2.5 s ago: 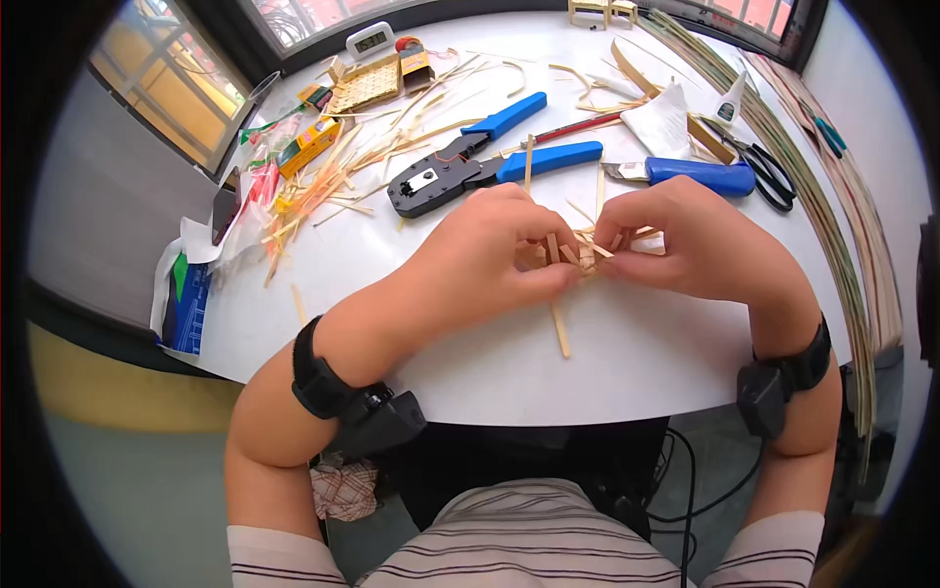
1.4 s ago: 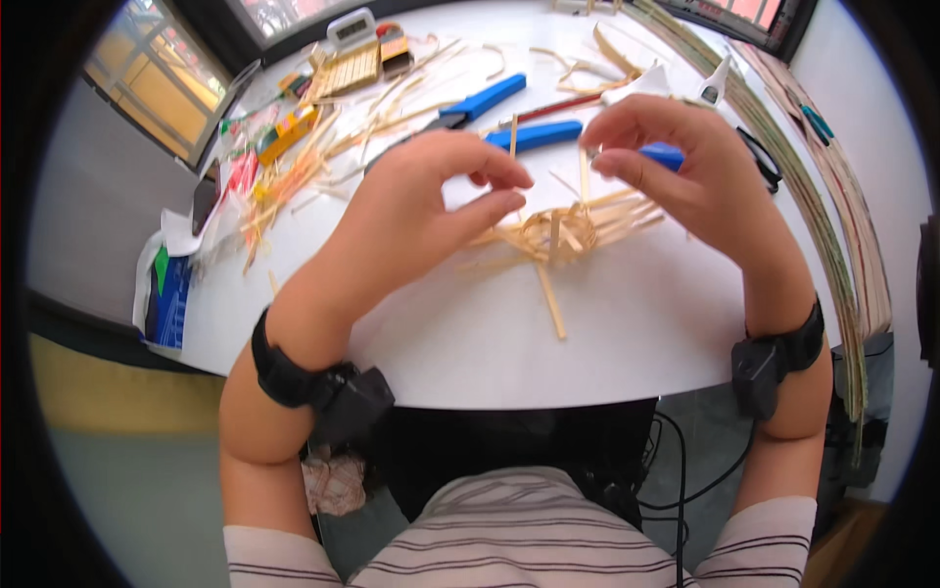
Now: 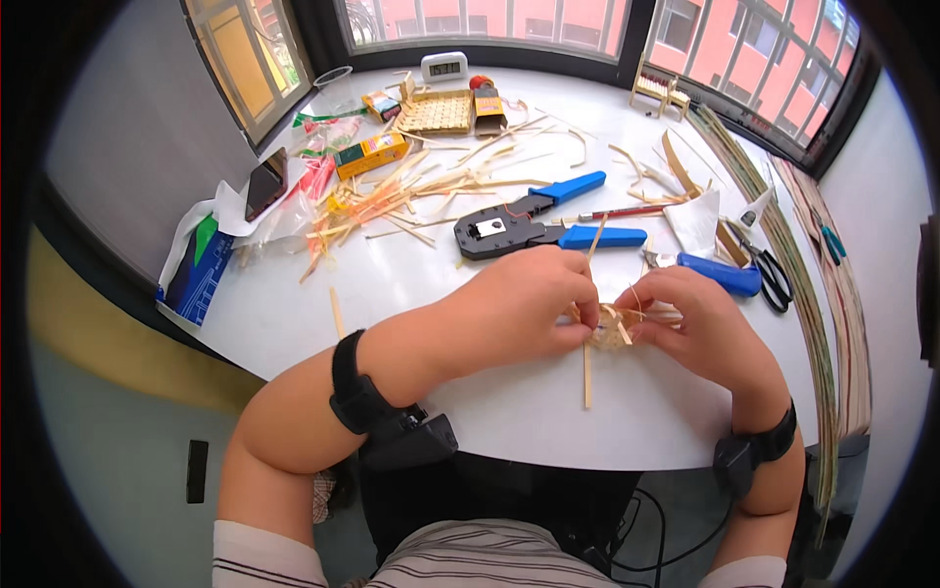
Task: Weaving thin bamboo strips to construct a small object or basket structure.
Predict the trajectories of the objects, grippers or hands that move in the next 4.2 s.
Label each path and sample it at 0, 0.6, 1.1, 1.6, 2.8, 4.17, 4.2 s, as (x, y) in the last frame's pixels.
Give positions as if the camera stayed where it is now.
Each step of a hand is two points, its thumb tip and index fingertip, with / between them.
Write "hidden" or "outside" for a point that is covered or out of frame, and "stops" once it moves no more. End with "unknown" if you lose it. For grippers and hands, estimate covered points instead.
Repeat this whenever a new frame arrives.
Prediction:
left hand: (581, 333)/(581, 324) (582, 321)/(580, 313) (582, 323)/(572, 301) (585, 324)/(577, 293) (577, 300)/(566, 277) (574, 319)/(535, 317) (576, 321)/(534, 321)
right hand: (635, 335)/(627, 307) (630, 328)/(622, 298) (632, 330)/(623, 299) (631, 329)/(621, 294) (657, 243)/(654, 232) (619, 339)/(643, 324) (620, 345)/(646, 324)

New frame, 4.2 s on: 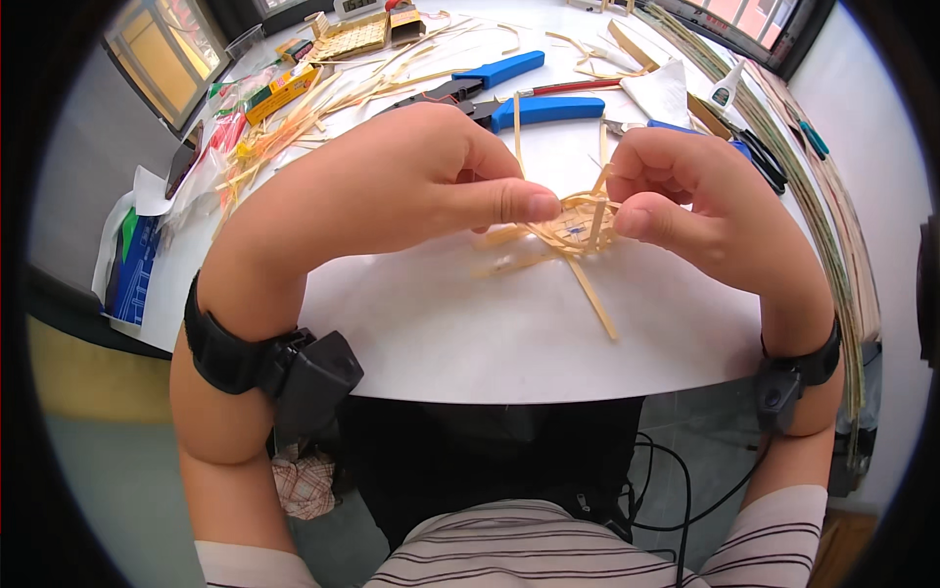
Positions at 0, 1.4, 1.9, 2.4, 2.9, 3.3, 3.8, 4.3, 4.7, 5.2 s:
woven bamboo basket frame: (577, 225) (591, 291) (591, 291) (591, 291) (591, 291) (623, 333) (577, 193) (564, 185) stops
black crimping tool with blue handles: (473, 101) (473, 101) (456, 99) (443, 72) (430, 71) stops
left hand: (532, 209)/(481, 222) (468, 117)/(464, 95) (450, 133)/(421, 89) (429, 105)/(395, 61) (555, 199)/(547, 161) (535, 285)/(514, 240) (453, 160)/(463, 159) (517, 195)/(550, 181) (519, 223)/(566, 206) (516, 221)/(566, 214)
right hand: (596, 223)/(626, 202) (651, 104)/(652, 88) (642, 119)/(642, 106) (647, 118)/(642, 109) (645, 123)/(637, 113) (647, 130)/(642, 119) (653, 99)/(647, 92) (631, 183)/(626, 173) (621, 202)/(598, 186) (623, 155)/(608, 138)

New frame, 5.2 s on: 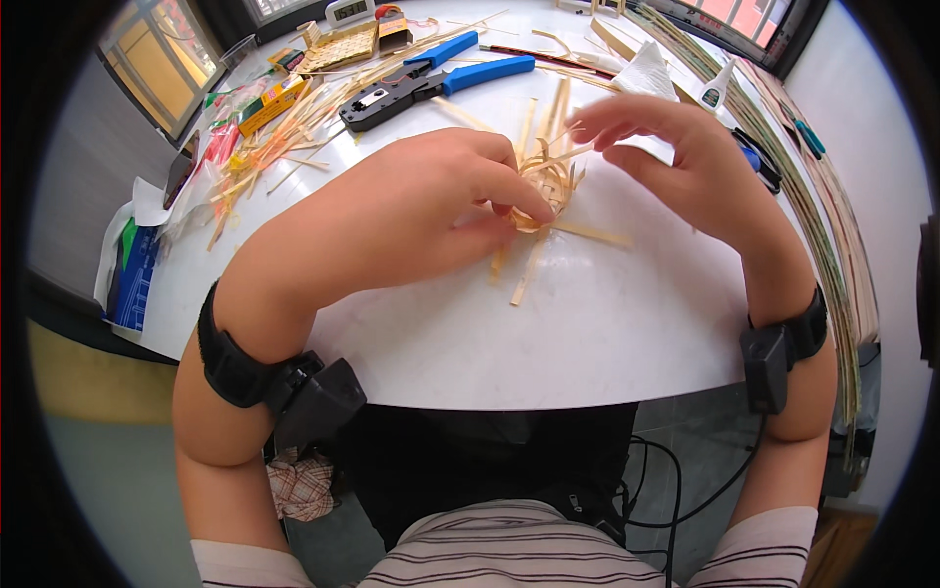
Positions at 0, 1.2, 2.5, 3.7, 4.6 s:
woven bamboo basket frame: (542, 193) (536, 202) (517, 203) stops
left hand: (497, 228)/(546, 221) (485, 222)/(533, 232) (436, 190)/(480, 210) (430, 224)/(490, 236) (450, 225)/(471, 212)
right hand: (606, 160)/(591, 143) (581, 190)/(562, 177) (574, 212)/(555, 197) (579, 230)/(539, 214) (578, 237)/(542, 214)

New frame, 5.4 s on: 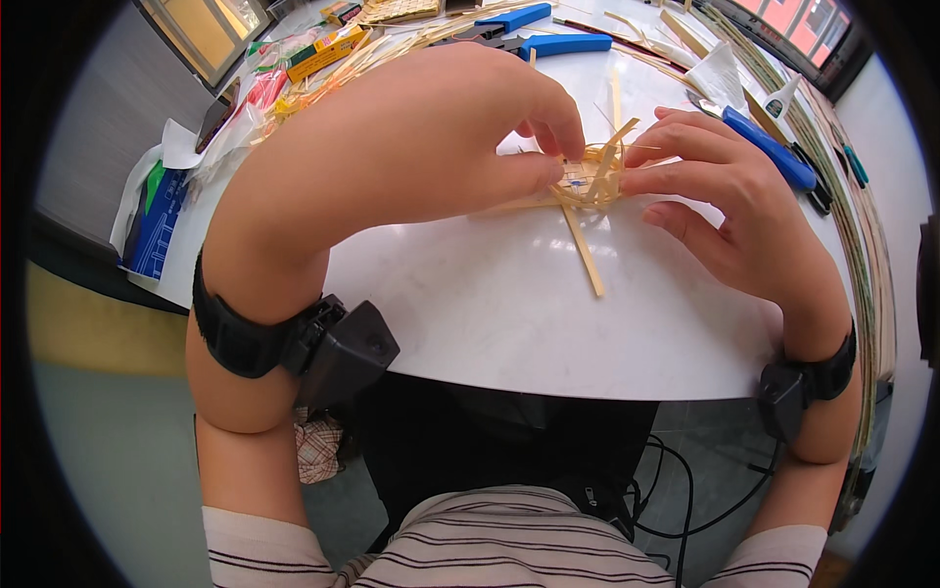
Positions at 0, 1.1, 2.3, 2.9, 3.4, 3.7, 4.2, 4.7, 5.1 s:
left hand: (535, 170)/(547, 149) (532, 160)/(524, 144) (535, 164)/(531, 144) (536, 166)/(527, 146) (535, 164)/(529, 144) (537, 164)/(528, 144) (538, 165)/(529, 147) (534, 166)/(527, 146) (539, 171)/(556, 142)

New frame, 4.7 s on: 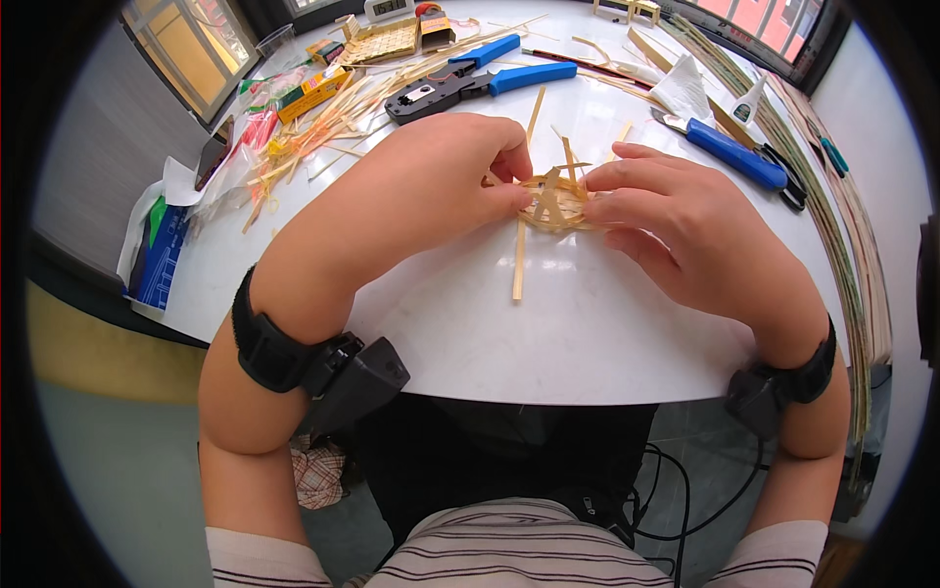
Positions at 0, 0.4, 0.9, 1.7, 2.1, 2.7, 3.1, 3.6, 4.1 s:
woven bamboo basket frame: (554, 203) (554, 203) (554, 202) (554, 200) (554, 202) (553, 199) (558, 202) (576, 201) (578, 204)
left hand: (506, 196)/(500, 178) (511, 201)/(526, 172) (515, 197)/(530, 168) (515, 200)/(513, 169) (518, 197)/(514, 171) (516, 169)/(501, 159) (497, 202)/(507, 175) (531, 194)/(540, 181) (547, 223)/(547, 205)
right hand: (617, 235)/(598, 217) (620, 238)/(591, 215) (619, 241)/(601, 215) (614, 239)/(606, 219) (612, 230)/(605, 212) (617, 212)/(617, 200) (618, 222)/(608, 198) (631, 193)/(628, 176) (615, 213)/(613, 202)

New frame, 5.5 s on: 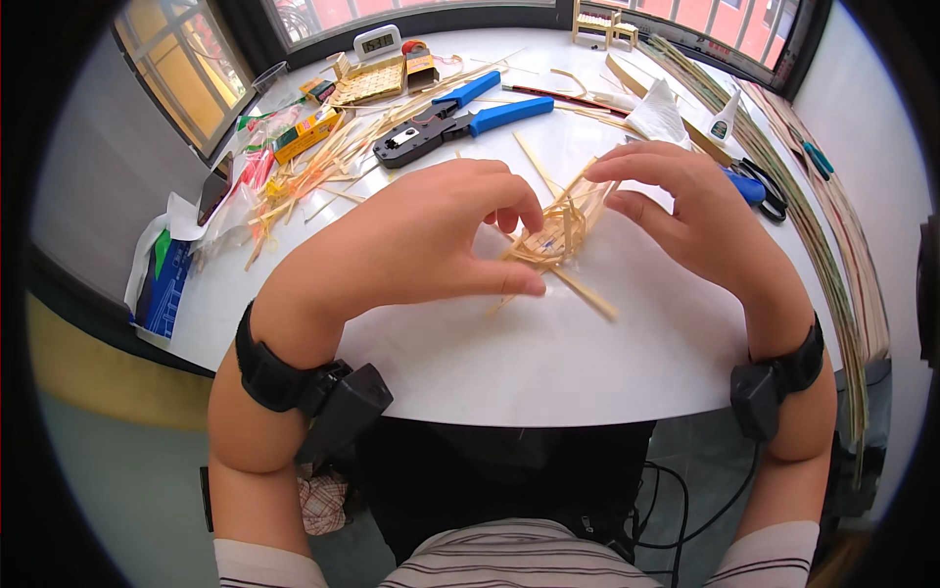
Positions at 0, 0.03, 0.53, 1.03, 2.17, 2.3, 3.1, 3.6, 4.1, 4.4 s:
woven bamboo basket frame: (552, 235) (553, 236) (550, 218) (540, 222) (536, 225) (540, 224) stops
left hand: (523, 273)/(521, 229) (522, 273)/(520, 229) (507, 232)/(498, 205) (490, 207)/(493, 188) (495, 207)/(495, 187) (500, 214)/(497, 192) (505, 222)/(500, 201) (508, 220)/(500, 204) (507, 219)/(499, 206) (501, 220)/(493, 209)
right hand: (608, 198)/(604, 186) (606, 200)/(600, 185) (608, 221)/(591, 186) (604, 229)/(599, 212) (594, 222)/(588, 202) (593, 226)/(587, 207) (602, 237)/(592, 226) stops

